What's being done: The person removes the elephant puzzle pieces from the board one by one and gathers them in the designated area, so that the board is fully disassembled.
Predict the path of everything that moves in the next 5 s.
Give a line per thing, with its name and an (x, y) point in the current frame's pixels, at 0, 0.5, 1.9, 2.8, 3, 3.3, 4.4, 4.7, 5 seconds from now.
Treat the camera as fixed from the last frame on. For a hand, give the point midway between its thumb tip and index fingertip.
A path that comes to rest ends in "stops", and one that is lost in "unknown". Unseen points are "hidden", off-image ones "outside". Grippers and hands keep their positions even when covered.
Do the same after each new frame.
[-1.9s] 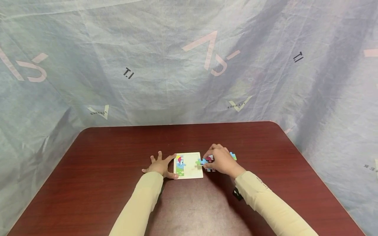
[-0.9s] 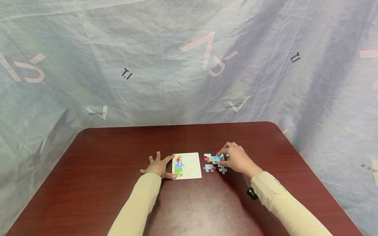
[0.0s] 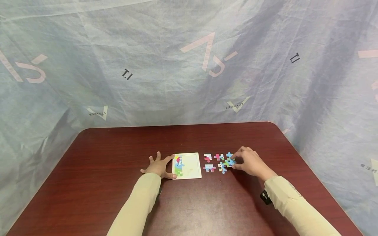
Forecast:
right hand: (233, 163) (237, 167) (207, 161) (189, 162) (186, 162) (184, 163) stops

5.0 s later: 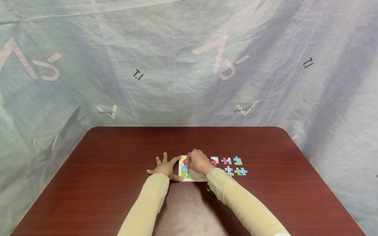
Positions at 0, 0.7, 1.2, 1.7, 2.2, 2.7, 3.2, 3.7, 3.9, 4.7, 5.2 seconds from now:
yellow and pink puzzle piece: (185, 161) (185, 162) (185, 161) (186, 162) (186, 162) (188, 161) (194, 162) (200, 165) (203, 167) (214, 174) (216, 181)
right hand: (190, 166) (189, 165) (190, 165) (191, 165) (190, 165) (192, 162) (198, 162) (205, 166) (208, 168) (220, 176) (222, 182)

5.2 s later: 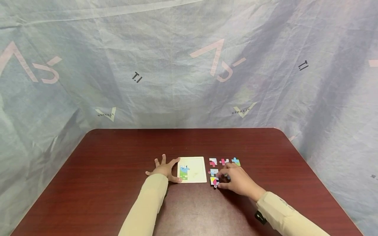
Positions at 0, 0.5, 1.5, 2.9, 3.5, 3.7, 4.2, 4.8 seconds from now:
right hand: (220, 182) (221, 185) (212, 172) (191, 169) (188, 170) stops

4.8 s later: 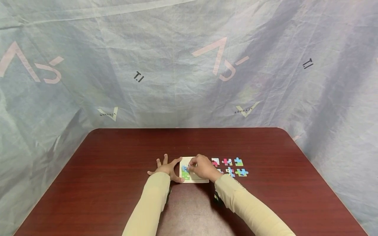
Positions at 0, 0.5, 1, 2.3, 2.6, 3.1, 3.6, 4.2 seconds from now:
light blue puzzle piece: (186, 168) (187, 165) (192, 168) (198, 168) (202, 168) (212, 169) (218, 173) (228, 179)
right hand: (190, 169) (193, 166) (197, 168) (203, 169) (207, 168) (217, 170) (225, 174) (233, 180)

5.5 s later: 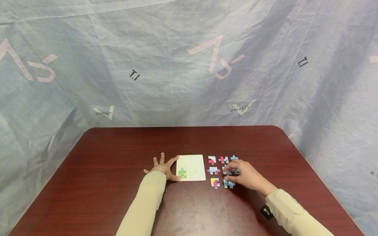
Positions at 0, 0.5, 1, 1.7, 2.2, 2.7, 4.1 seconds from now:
right hand: (226, 175) (213, 170) (202, 169) (191, 171) (186, 173) (185, 173) (192, 173)

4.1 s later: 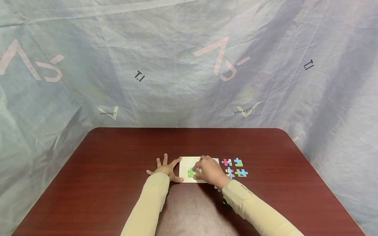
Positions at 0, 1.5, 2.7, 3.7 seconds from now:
green puzzle piece: (191, 173) (192, 173) (213, 170) (234, 175)
right hand: (195, 174) (196, 174) (217, 172) (237, 177)

